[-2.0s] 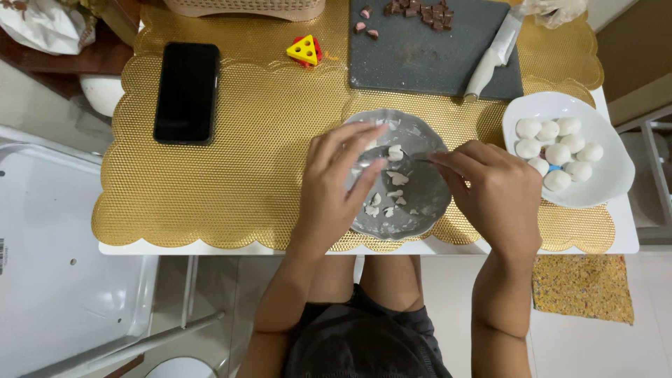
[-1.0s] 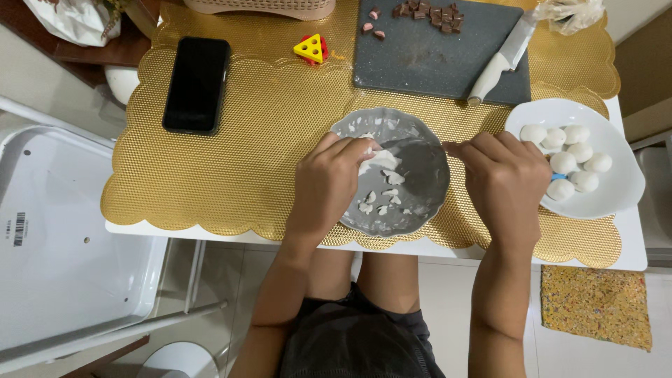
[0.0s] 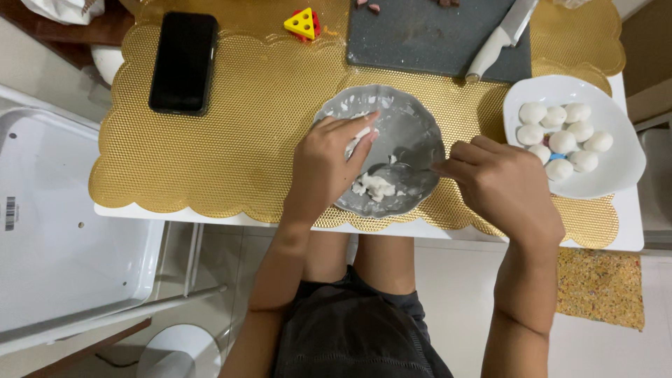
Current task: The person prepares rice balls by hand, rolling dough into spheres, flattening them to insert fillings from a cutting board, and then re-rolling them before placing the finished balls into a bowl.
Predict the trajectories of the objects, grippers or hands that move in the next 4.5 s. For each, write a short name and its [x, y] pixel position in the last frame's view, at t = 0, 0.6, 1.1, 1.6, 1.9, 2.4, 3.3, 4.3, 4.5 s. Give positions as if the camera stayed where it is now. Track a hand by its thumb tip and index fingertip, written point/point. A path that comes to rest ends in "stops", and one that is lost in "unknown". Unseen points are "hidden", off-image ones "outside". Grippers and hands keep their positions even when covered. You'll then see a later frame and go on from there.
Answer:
metal spoon: [412, 169] [378, 191] [411, 180] [436, 162] [435, 161] [397, 168] [423, 162] [437, 170] [439, 156]
white dough lump gathered from scraps: [374, 187] [356, 184] [361, 176] [365, 169] [366, 143] [371, 133] [370, 161] [389, 190] [387, 174]
left hand: [373, 134]/[373, 113] [355, 171]/[355, 145] [353, 177]/[358, 177] [356, 157]/[354, 157] [360, 151]/[364, 144] [377, 140]/[381, 120] [381, 179]/[382, 149] [383, 195]/[399, 179] [377, 174]/[397, 168]
right hand: [462, 167]/[443, 167] [407, 220]/[392, 193] [437, 195]/[428, 194] [459, 169]/[458, 176] [456, 167]/[457, 173] [414, 170]/[412, 166] [457, 146]/[454, 151] [458, 158]/[457, 160] [463, 147]/[460, 149]

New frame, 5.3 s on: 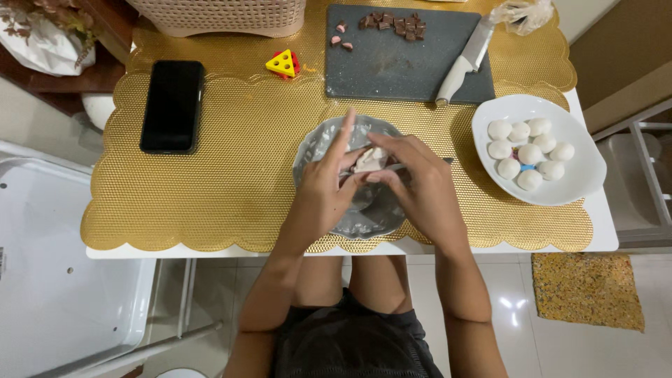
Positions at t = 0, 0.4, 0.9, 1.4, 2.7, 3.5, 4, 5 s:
white dough lump gathered from scraps: [369, 161] [375, 161] [371, 168] [362, 161] [352, 181] hidden hidden hidden
left hand: [370, 173]/[358, 115] [365, 170]/[346, 115] [369, 177]/[364, 130] [362, 164]/[361, 134] [328, 155]/[353, 115] [262, 141]/[345, 96] [278, 146]/[361, 103] [274, 198]/[354, 133]
right hand: [367, 182]/[370, 133] [386, 162]/[382, 137] [380, 172]/[378, 154] [372, 182]/[374, 123] [341, 176]/[328, 128] [298, 274]/[301, 176] [304, 240]/[331, 130] [291, 247]/[333, 145]

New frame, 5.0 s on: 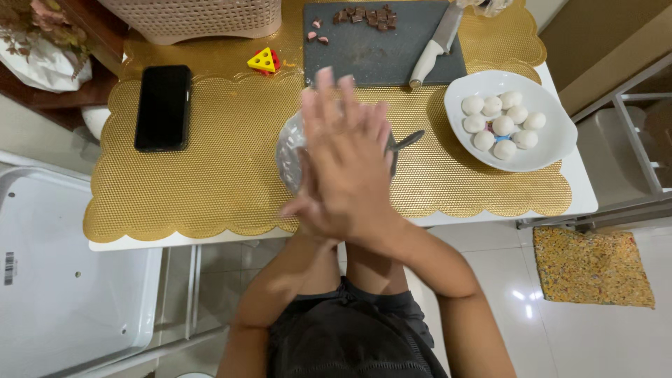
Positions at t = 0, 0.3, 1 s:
left hand: [263, 164]/[332, 97] [265, 148]/[322, 96] [256, 144]/[321, 89]
right hand: [280, 204]/[311, 106] [281, 196]/[306, 106] [275, 188]/[289, 100]

